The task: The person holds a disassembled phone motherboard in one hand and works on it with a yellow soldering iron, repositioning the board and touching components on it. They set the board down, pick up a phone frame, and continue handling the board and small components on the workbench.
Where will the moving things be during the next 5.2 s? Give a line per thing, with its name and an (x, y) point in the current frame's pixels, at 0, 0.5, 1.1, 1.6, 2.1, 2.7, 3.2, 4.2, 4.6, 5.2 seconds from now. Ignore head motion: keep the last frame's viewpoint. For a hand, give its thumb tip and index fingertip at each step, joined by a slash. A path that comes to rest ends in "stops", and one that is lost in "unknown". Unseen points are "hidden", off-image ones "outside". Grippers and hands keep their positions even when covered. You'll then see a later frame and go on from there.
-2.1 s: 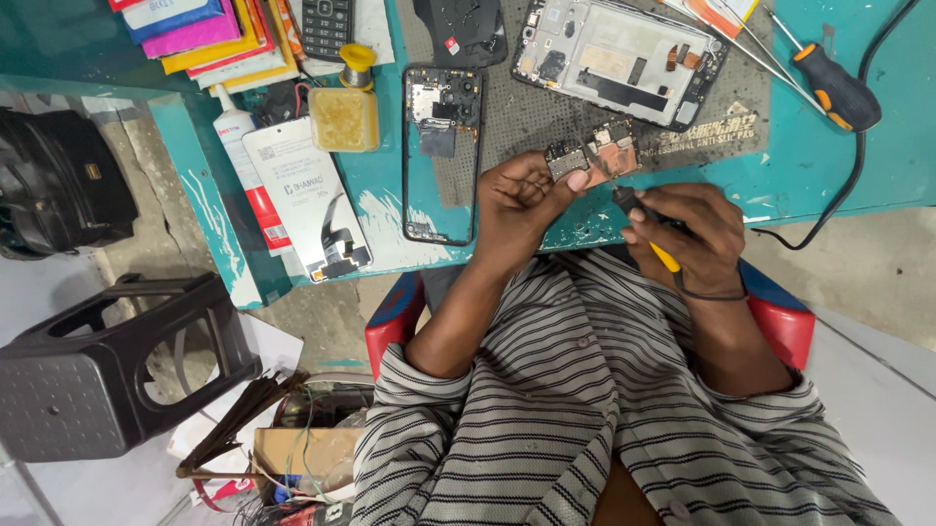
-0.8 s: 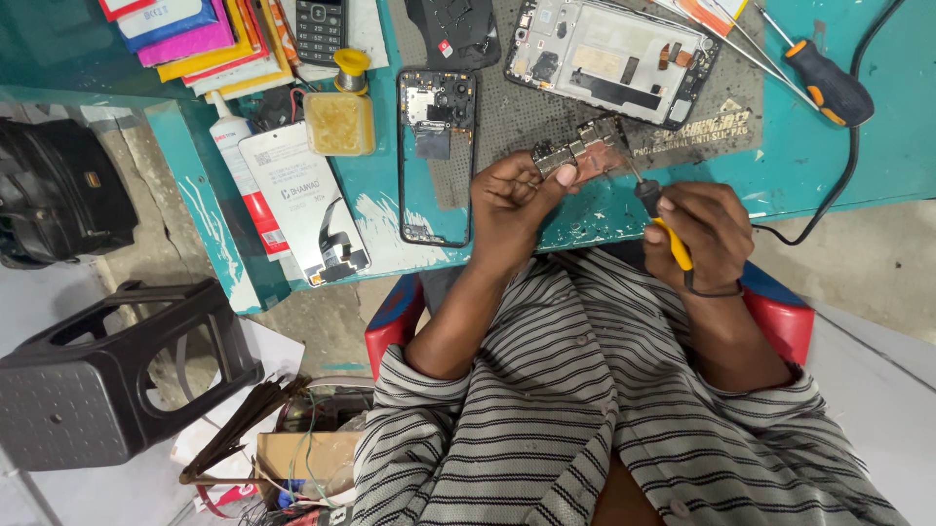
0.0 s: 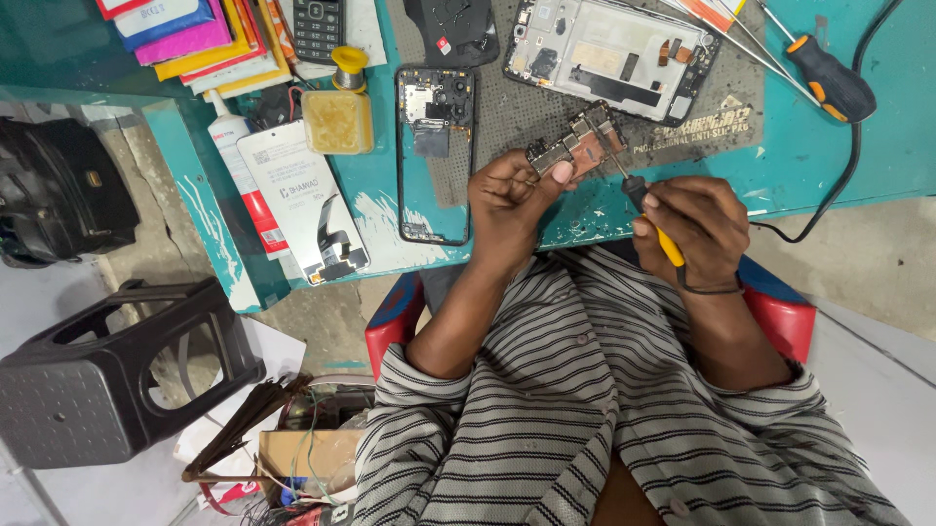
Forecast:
yellow soldering iron: (649, 216) (669, 220) (659, 219) (670, 222) (659, 217) (656, 215) (655, 215) (683, 223) (714, 115) (711, 111)
right hand: (636, 212)/(646, 204) (654, 216)/(667, 201) (645, 215)/(658, 202) (651, 222)/(670, 208) (642, 212)/(658, 201) (638, 211)/(657, 202) (639, 211)/(654, 201) (674, 231)/(696, 197) (620, 148)/(693, 90) (617, 147)/(693, 86)

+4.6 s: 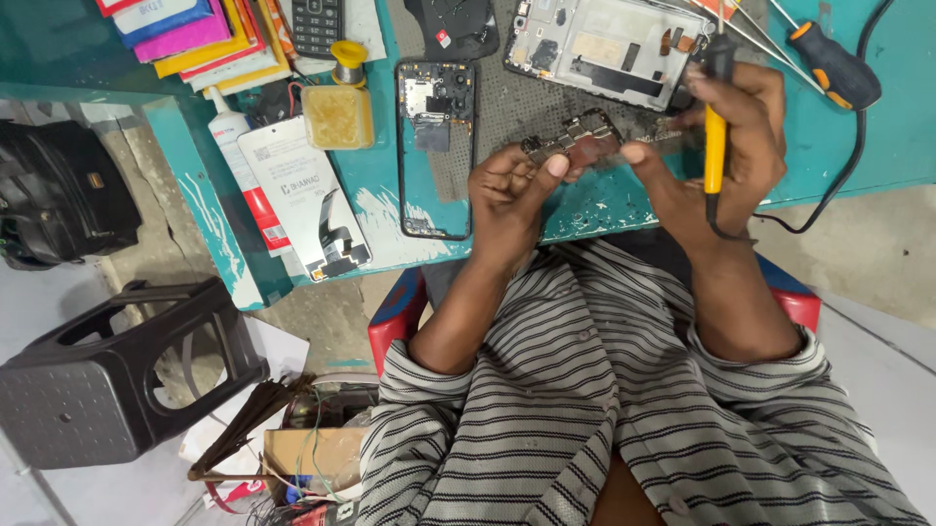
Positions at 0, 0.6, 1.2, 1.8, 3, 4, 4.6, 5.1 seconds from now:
phone motherboard: (573, 143) (573, 145) (550, 150) (569, 139) (568, 141) (568, 142) (565, 148) (602, 176)
yellow soldering iron: (717, 105) (713, 101) (712, 135) (686, 219) (663, 225) (663, 226) (662, 130) (714, 145)
left hand: (558, 160)/(553, 172) (561, 164)/(562, 166) (533, 162)/(532, 147) (565, 151)/(512, 87) (564, 154)/(503, 90) (564, 154)/(506, 90) (564, 160)/(508, 93) (592, 209)/(582, 208)
right hand: (621, 140)/(694, 80) (618, 140)/(694, 76) (670, 177)/(693, 106) (674, 220)/(693, 188) (654, 217)/(654, 204) (655, 216)/(656, 203) (594, 152)/(643, 94) (677, 189)/(712, 118)

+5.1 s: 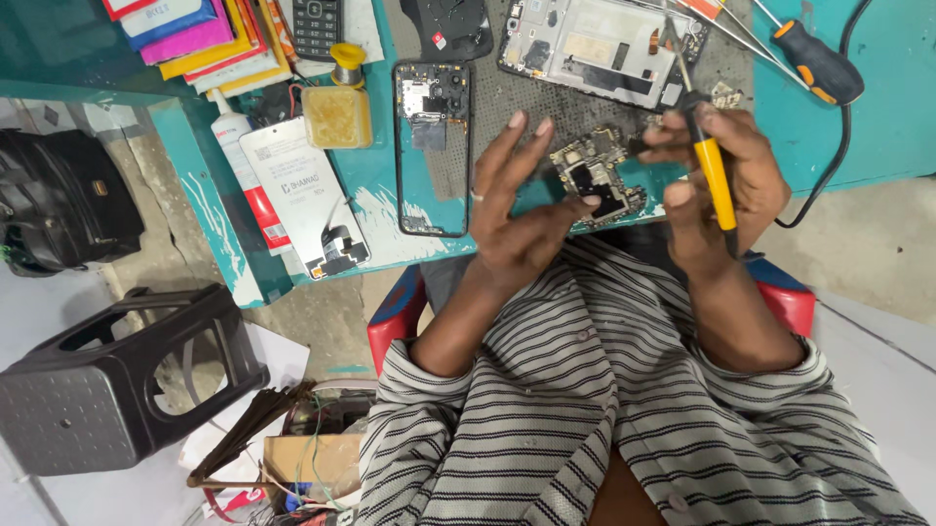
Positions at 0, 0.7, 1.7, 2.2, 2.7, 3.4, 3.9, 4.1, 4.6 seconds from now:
phone motherboard: (597, 175) (598, 165) (565, 134) (564, 134) (564, 135) (565, 135) (565, 135) (565, 132) (566, 127)
yellow soldering iron: (705, 143) (699, 152) (653, 210) (653, 210) (651, 209) (651, 209) (649, 206) (654, 207) (645, 204)
left hand: (587, 208)/(577, 207) (571, 178)/(545, 110) (556, 160)/(529, 163) (554, 161)/(529, 168) (553, 162)/(528, 164) (555, 162)/(530, 166) (555, 163)/(533, 160) (557, 159)/(543, 136) (554, 155)/(533, 150)
right hand: (669, 186)/(703, 117) (637, 183)/(697, 133) (635, 209)/(649, 181) (635, 206)/(645, 180) (634, 206)/(645, 180) (634, 205)/(644, 179) (633, 202)/(645, 176) (637, 205)/(650, 176) (628, 201)/(639, 176)

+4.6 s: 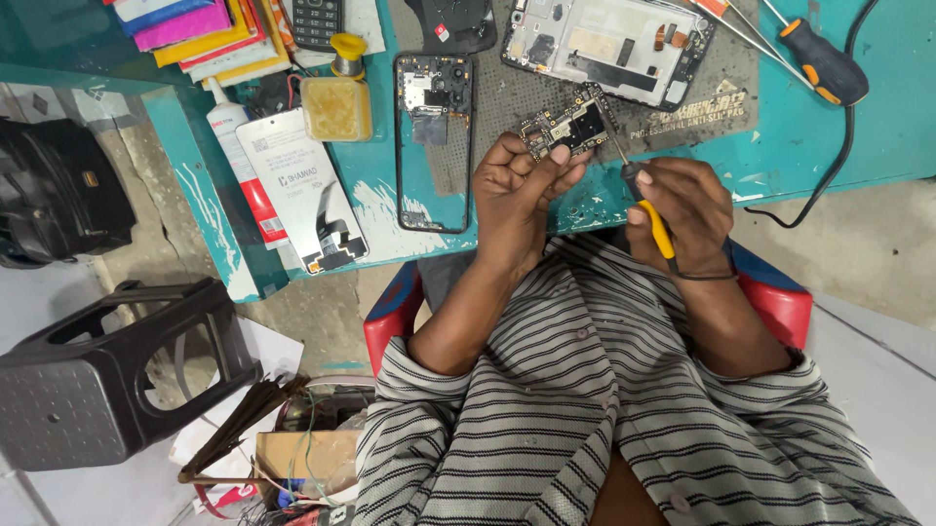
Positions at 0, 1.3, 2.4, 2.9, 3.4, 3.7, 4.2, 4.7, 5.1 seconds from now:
phone motherboard: (567, 124) (570, 131) (569, 132) (569, 133) (541, 129) (535, 129) (554, 125) stops
yellow soldering iron: (645, 203) (650, 201) (649, 203) (649, 204) (706, 212) (699, 206) (651, 217) (634, 214) (637, 211)
left hand: (555, 152)/(534, 147) (562, 162)/(538, 161) (561, 162)/(538, 164) (562, 162)/(545, 155) (545, 146)/(531, 109) (559, 151)/(530, 100) (566, 152)/(553, 122) (563, 157)/(558, 133) (563, 157)/(559, 135)
right hand: (629, 200)/(640, 174) (636, 197)/(644, 174) (636, 199)/(644, 176) (636, 199)/(645, 176) (705, 223)/(721, 176) (693, 211)/(708, 172) (634, 215)/(652, 195) (618, 207)/(630, 196) (622, 204)/(634, 197)

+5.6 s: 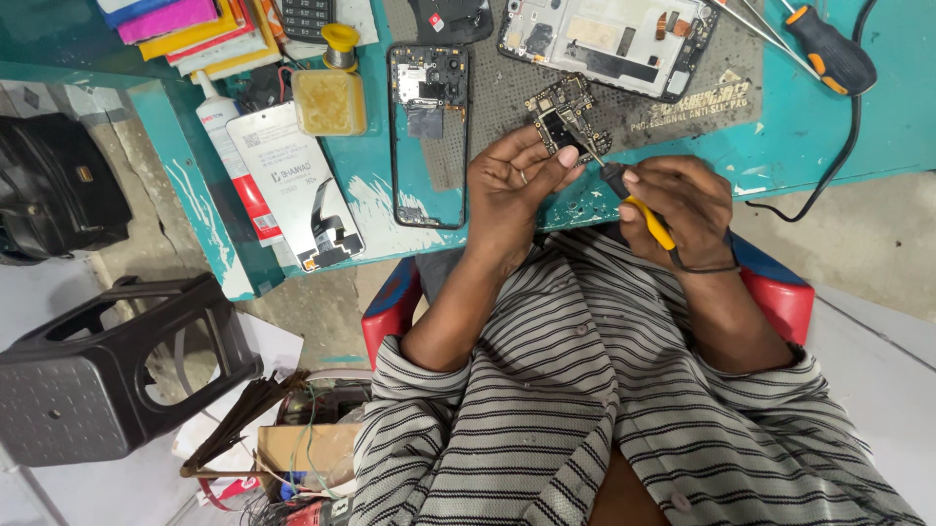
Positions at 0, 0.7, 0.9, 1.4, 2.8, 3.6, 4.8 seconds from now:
phone motherboard: (567, 118) (565, 116) (559, 113) (544, 111) (533, 121) (559, 129) (564, 145)
yellow soldering iron: (632, 200) (634, 196) (632, 198) (635, 201) (683, 206) (657, 203) (641, 195)
left hand: (567, 155)/(565, 131) (566, 154)/(563, 128) (562, 149)/(559, 125) (551, 145)/(546, 124) (539, 133)/(535, 110) (560, 145)/(547, 126) (566, 160)/(562, 126)
right hand: (615, 201)/(627, 183) (621, 195)/(629, 170) (622, 199)/(629, 178) (626, 200)/(630, 177) (679, 211)/(692, 176) (640, 203)/(660, 179) (618, 192)/(636, 183)

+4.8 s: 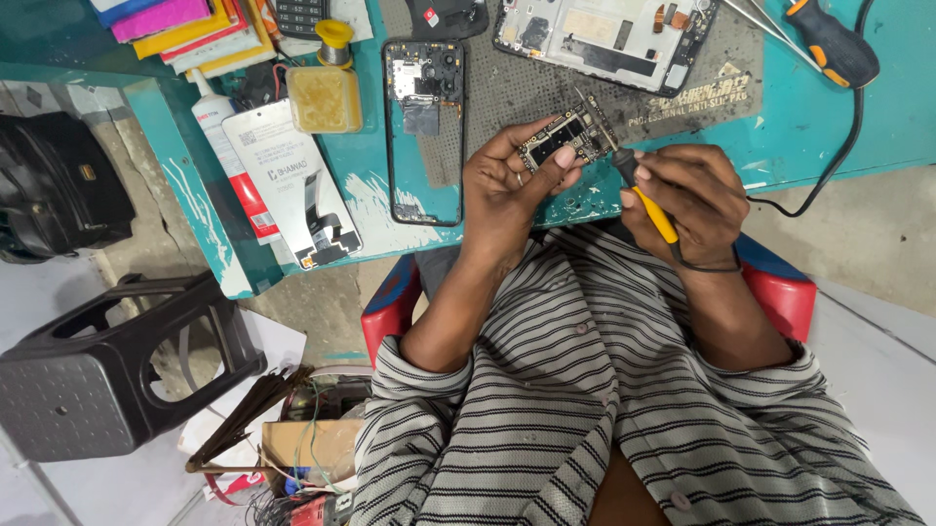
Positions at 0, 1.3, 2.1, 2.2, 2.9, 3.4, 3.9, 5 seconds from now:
phone motherboard: (563, 140) (562, 138) (553, 133) (530, 134) (521, 138) (551, 121) (568, 124) (560, 124)
yellow soldering iron: (641, 190) (649, 185) (657, 200) (675, 199) (690, 194) (693, 193) (652, 202) (649, 200)
left hand: (565, 155)/(561, 121) (560, 151)/(556, 116) (551, 138)/(545, 105) (544, 130)/(525, 101) (546, 151)/(524, 112) (549, 146)/(540, 110) (547, 144)/(539, 123) (543, 134)/(532, 100)
right hand: (618, 188)/(635, 179) (636, 185)/(649, 162) (644, 199)/(655, 177) (663, 200)/(678, 174) (684, 196)/(697, 166) (690, 194)/(701, 166) (637, 203)/(649, 182) (636, 200)/(646, 179)

